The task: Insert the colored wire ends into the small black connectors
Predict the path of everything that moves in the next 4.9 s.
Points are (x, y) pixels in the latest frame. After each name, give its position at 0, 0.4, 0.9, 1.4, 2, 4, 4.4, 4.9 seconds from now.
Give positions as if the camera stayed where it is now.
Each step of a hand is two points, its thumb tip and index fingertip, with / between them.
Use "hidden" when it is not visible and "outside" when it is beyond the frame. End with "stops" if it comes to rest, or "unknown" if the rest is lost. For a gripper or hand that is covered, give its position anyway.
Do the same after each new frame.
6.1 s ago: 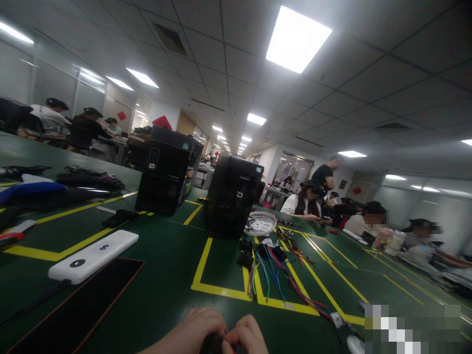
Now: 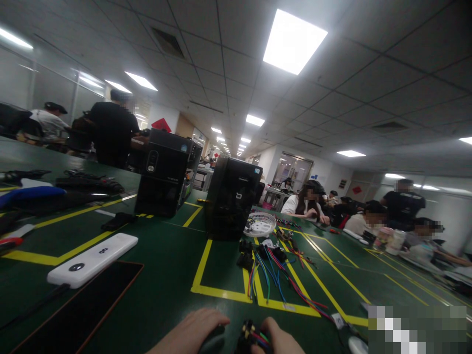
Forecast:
black connector with colored wires: hidden (282, 323) (280, 320) (271, 326) (276, 321) (275, 321) (283, 323) (278, 319)
left hand: outside/(233, 329) outside/(228, 353) outside/(229, 353) outside outside outside/(227, 352) stops

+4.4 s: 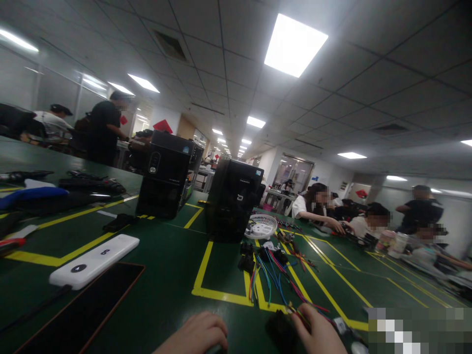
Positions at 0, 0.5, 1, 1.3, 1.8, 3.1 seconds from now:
black connector with colored wires: (284, 327) (279, 323) (276, 324) (278, 324) (311, 331) (319, 340)
right hand: (293, 313)/(294, 324) (285, 313)/(281, 317) (283, 311)/(278, 317) (287, 316)/(281, 321) (321, 324)/(307, 326) (334, 325)/(323, 328)

